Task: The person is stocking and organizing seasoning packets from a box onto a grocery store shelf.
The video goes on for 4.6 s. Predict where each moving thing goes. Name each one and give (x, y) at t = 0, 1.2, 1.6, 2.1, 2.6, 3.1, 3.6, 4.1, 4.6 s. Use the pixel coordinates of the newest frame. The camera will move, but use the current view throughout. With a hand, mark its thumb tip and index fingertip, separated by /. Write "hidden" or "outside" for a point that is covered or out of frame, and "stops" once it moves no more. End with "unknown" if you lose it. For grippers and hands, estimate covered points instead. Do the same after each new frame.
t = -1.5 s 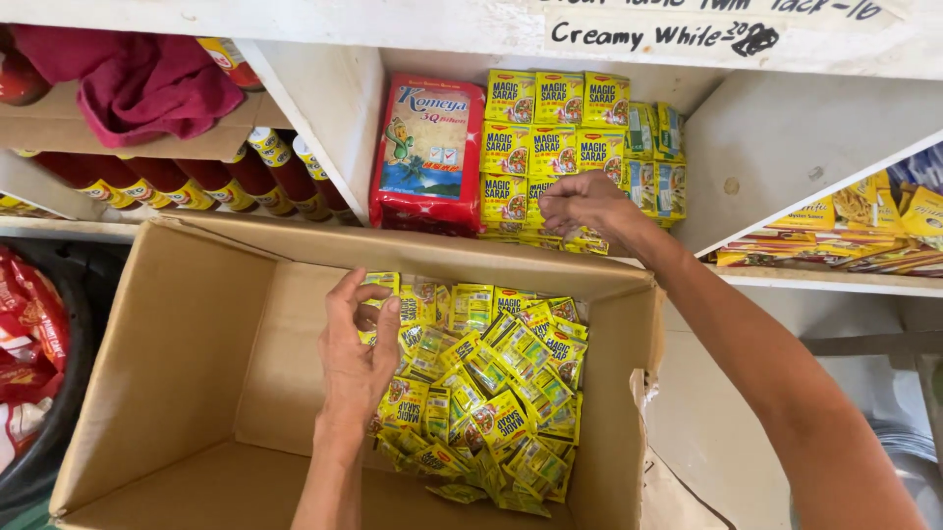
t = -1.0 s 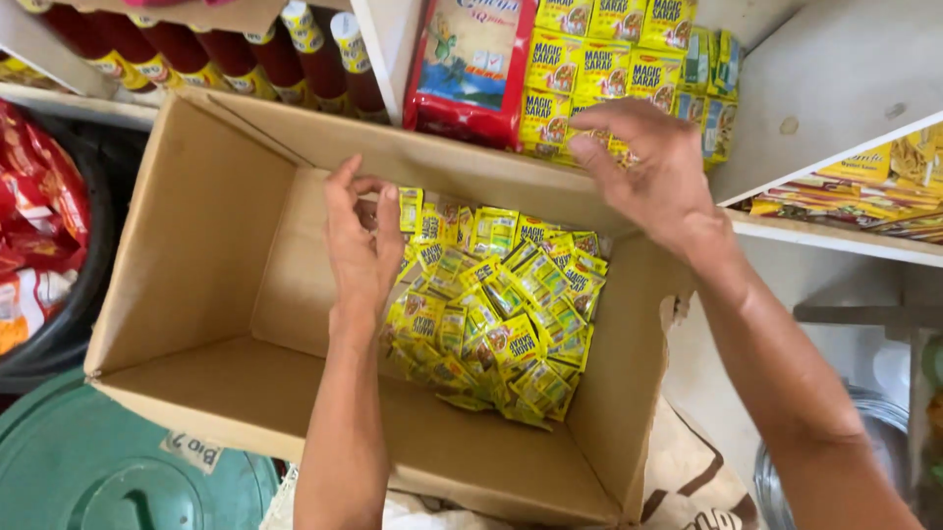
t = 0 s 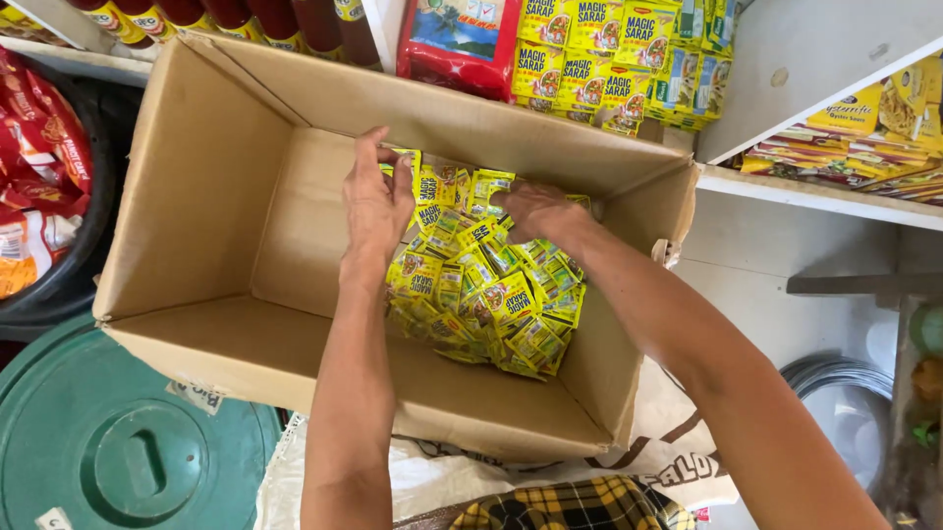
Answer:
yellow Magic Sarap packet: hidden (451, 205) (459, 189) (454, 159) (467, 181) (471, 178) (465, 160) (461, 147) (459, 146)
left hand: (405, 161)/(383, 126) (443, 207)/(437, 195) (464, 211)/(461, 180) (443, 188)/(414, 155) (443, 180)/(422, 152) (454, 180)/(447, 167) (458, 176)/(449, 155) (448, 171)/(446, 155) (446, 173)/(440, 150)
right hand: (514, 242)/(496, 208) (467, 215)/(476, 198) (472, 180)/(473, 170) (493, 163)/(493, 155) (485, 194)/(483, 177) (479, 178)/(474, 168) (482, 174)/(479, 153) (487, 168)/(500, 136) (482, 164)/(484, 151)

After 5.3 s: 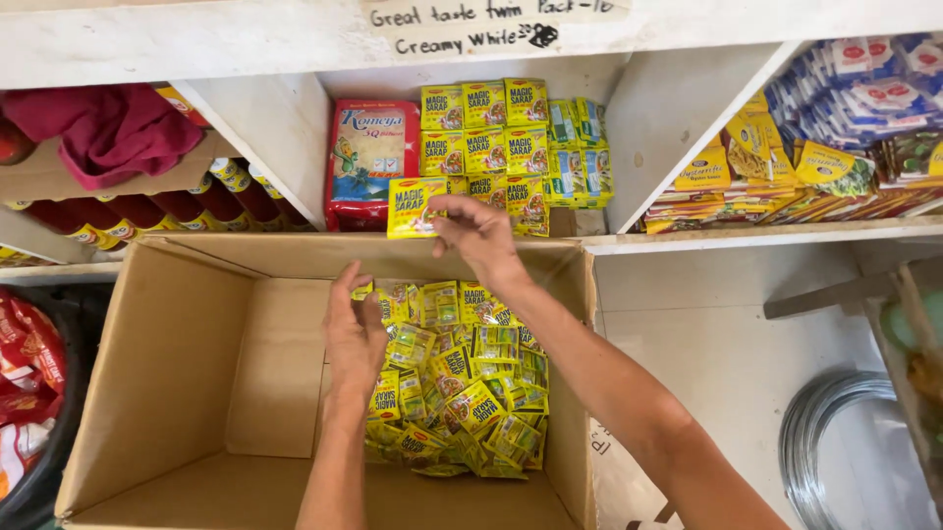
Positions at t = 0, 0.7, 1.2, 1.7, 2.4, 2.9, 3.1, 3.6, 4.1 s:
yellow Magic Sarap packet: (417, 208) (449, 131) (453, 136) (487, 207) (482, 205) stops
right hand: (435, 224)/(429, 207) (478, 134)/(467, 125) (493, 142)/(489, 134) (523, 215)/(514, 210) (521, 212)/(512, 212) (522, 215)/(519, 205) (521, 212)/(520, 204) stops

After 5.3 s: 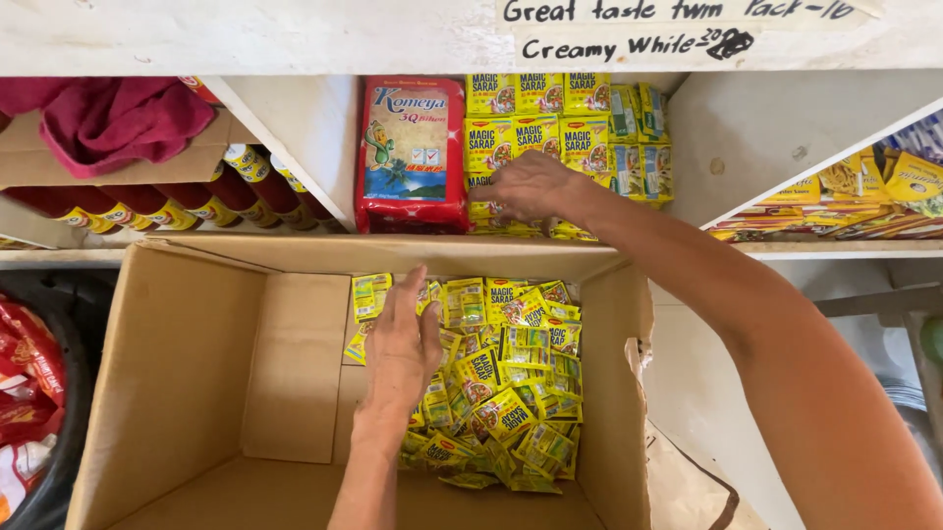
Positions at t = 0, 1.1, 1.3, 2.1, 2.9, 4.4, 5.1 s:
yellow Magic Sarap packet: hidden hidden hidden hidden (524, 344) (632, 199) (630, 201)
open cardboard box: (368, 395) (364, 399) (366, 398) (351, 408) (360, 402) stops
left hand: (429, 306)/(417, 267) (478, 368)/(488, 341) (487, 408)/(491, 372) (521, 405)/(523, 353) (503, 349)/(505, 336) (547, 236)/(554, 198) (548, 232)/(556, 202)
right hand: (504, 212)/(470, 196) (552, 250)/(567, 249) (562, 278)/(575, 266) (557, 292)/(582, 290) (591, 281)/(597, 254) (628, 185)/(607, 173) (629, 186)/(612, 176)

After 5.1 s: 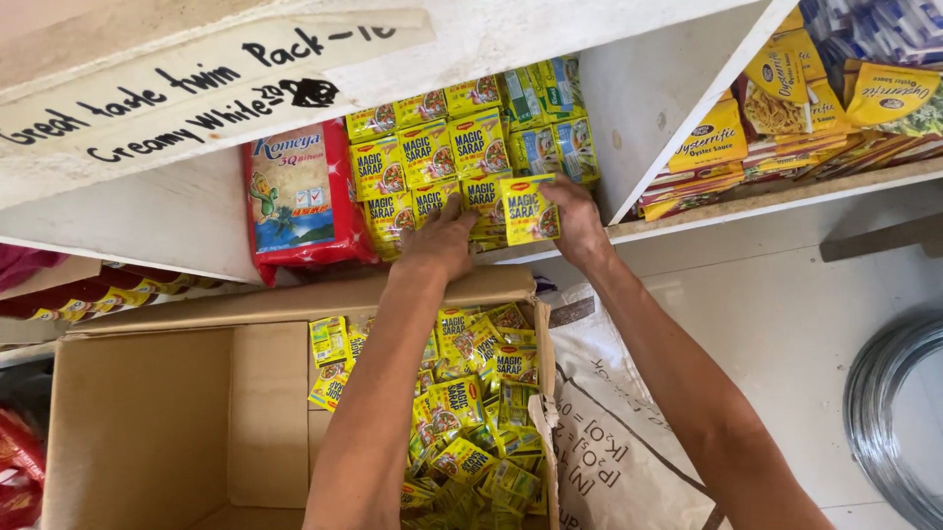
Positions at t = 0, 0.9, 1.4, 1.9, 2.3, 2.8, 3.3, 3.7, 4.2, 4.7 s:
yellow Magic Sarap packet: (530, 209) (509, 196) (498, 198) stops
left hand: (464, 253)/(473, 216) (466, 252)/(478, 212) (472, 257)/(461, 198) (467, 255)/(480, 207) (479, 258)/(484, 204) (477, 257)/(483, 202) (475, 257)/(484, 200) (484, 259)/(488, 201) (478, 248)/(472, 187) (444, 221)/(442, 153)
right hand: (545, 185)/(528, 176) (523, 172)/(530, 181) (511, 177)/(517, 178) (525, 184)/(525, 170) (520, 165)/(535, 134) (518, 141)/(525, 135) (511, 147)/(516, 148) (512, 153)/(515, 155) (522, 154)/(530, 142) (506, 172)/(516, 125)

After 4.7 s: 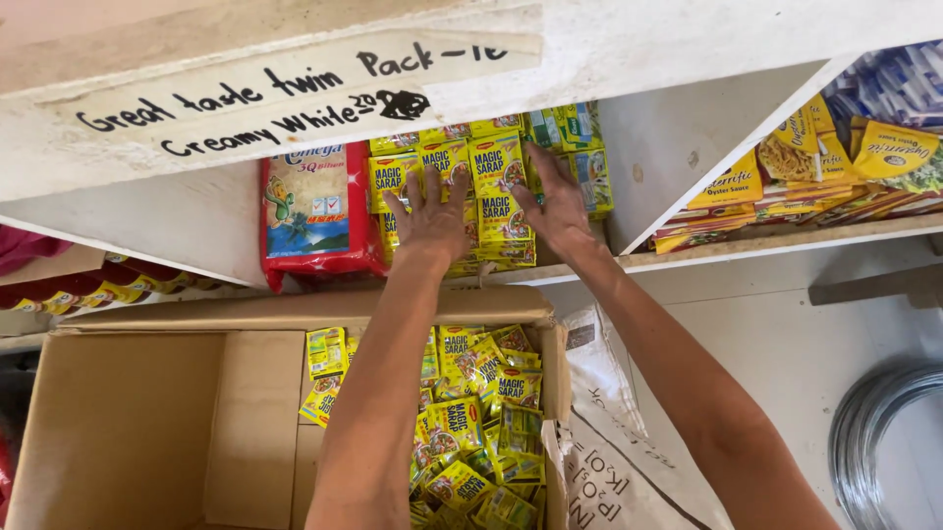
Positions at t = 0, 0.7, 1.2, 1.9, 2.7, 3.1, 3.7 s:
left hand: (456, 232)/(458, 167) (462, 239)/(459, 163) (381, 311)/(358, 252) (359, 402)/(338, 354) (334, 381)/(309, 343) (371, 391)/(363, 380) (452, 422)/(454, 377)
right hand: (518, 188)/(531, 144) (512, 194)/(543, 140) (590, 247)/(600, 213) (496, 218)/(498, 176) (362, 496)/(337, 459) (283, 466)/(290, 454) (373, 410)/(379, 388)

